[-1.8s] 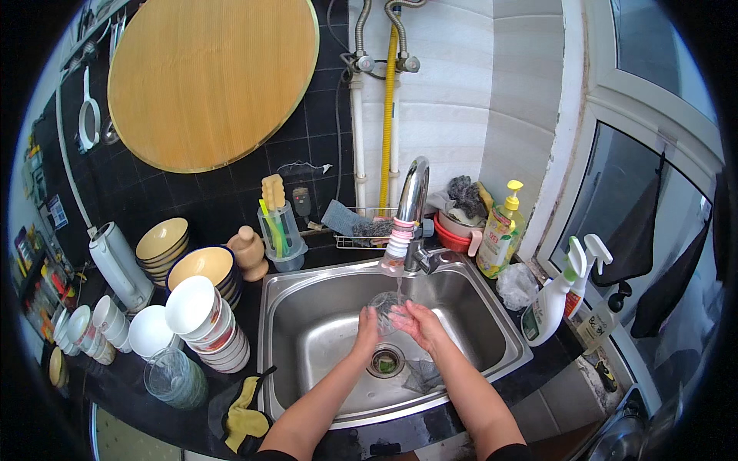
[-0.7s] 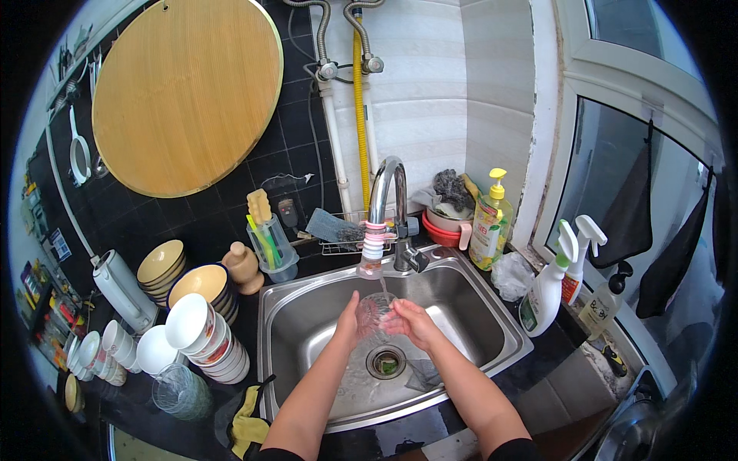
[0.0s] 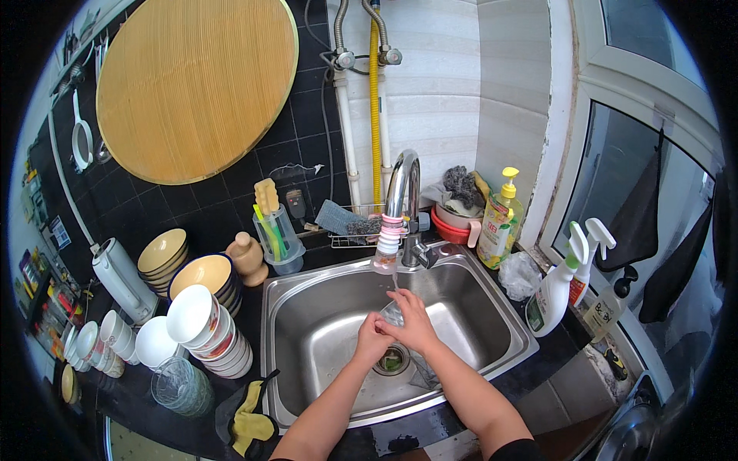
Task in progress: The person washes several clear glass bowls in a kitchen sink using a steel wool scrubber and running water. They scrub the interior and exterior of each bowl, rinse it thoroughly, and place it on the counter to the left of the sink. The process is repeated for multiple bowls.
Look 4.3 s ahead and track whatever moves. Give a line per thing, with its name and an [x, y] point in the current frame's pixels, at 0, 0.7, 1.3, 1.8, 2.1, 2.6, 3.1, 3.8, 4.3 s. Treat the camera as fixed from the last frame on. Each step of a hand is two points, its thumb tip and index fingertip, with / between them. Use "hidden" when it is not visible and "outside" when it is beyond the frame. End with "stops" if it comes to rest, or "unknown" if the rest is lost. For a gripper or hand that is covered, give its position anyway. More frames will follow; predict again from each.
left hand: [405, 333]/[384, 325] [411, 335]/[390, 327] [364, 307]/[374, 306] [379, 322]/[376, 319] [378, 317]/[377, 317] [374, 318]/[363, 307] [379, 326]/[383, 323] [381, 321]/[376, 315] [385, 329]/[383, 319]
right hand: [382, 320]/[395, 293] [390, 309]/[404, 296] [403, 303]/[398, 296] [393, 345]/[393, 332] [393, 353]/[382, 331] [401, 319]/[408, 305] [414, 311]/[417, 309] [414, 329]/[413, 327] [416, 304]/[420, 310]

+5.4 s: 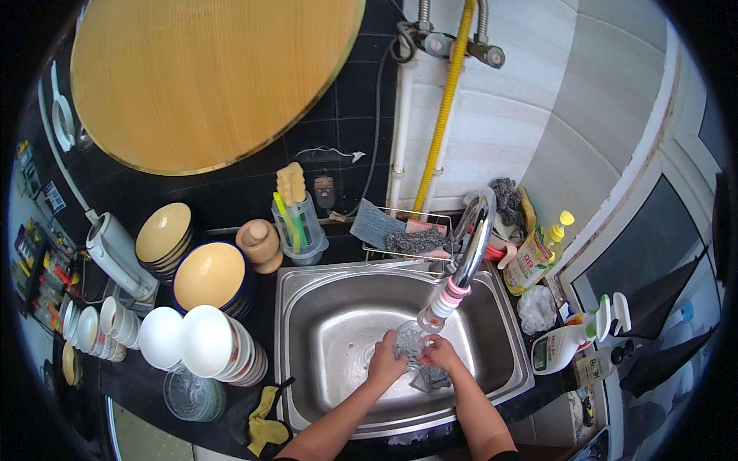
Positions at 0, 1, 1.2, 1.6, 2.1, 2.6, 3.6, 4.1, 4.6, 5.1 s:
clear patterned glass bowl: [412, 345] [359, 343] [357, 339] [254, 337] [171, 390] [200, 389] [185, 389] stops
stack of wide white bowls with dark sauce residue: [97, 333] [97, 333] [97, 333] [97, 333] [97, 333] [97, 333] [97, 333] [106, 336] [98, 351] [62, 323]
left hand: [401, 354]/[392, 333] [315, 353]/[326, 310] [312, 356]/[322, 312] [222, 331]/[214, 309] [159, 381]/[159, 382] [192, 384]/[188, 373] [110, 368]/[124, 374] [101, 332]/[120, 332] [98, 348]/[111, 345] [65, 315]/[80, 313]
right hand: [424, 348]/[421, 344] [392, 329]/[387, 312] [385, 330]/[380, 315] [316, 335]/[315, 297] [210, 395]/[210, 373] [233, 393]/[235, 373] [133, 377]/[142, 372] [120, 337]/[138, 341] [116, 355]/[126, 359] [74, 330]/[99, 333]

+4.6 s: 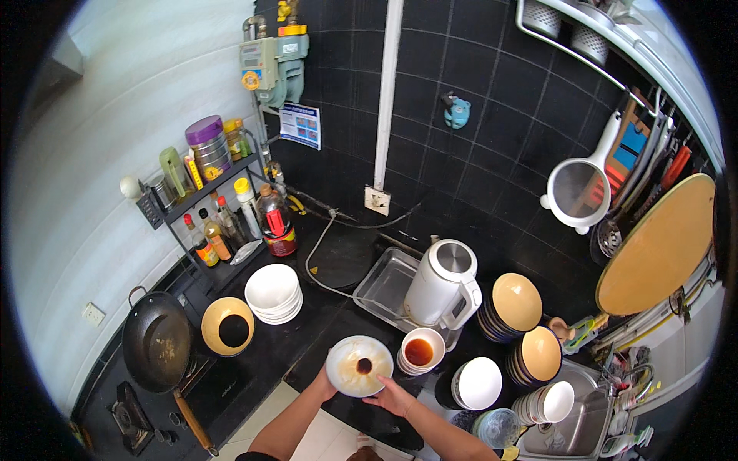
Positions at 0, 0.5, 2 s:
stack of wide white bowls with dark sauce residue: [359, 366] [425, 375] [562, 415]
left hand: [334, 350]/[354, 352] [381, 344]/[403, 344] [538, 406]/[539, 409]
right hand: [378, 374]/[369, 372] [446, 385]/[426, 372] [558, 425]/[544, 421]

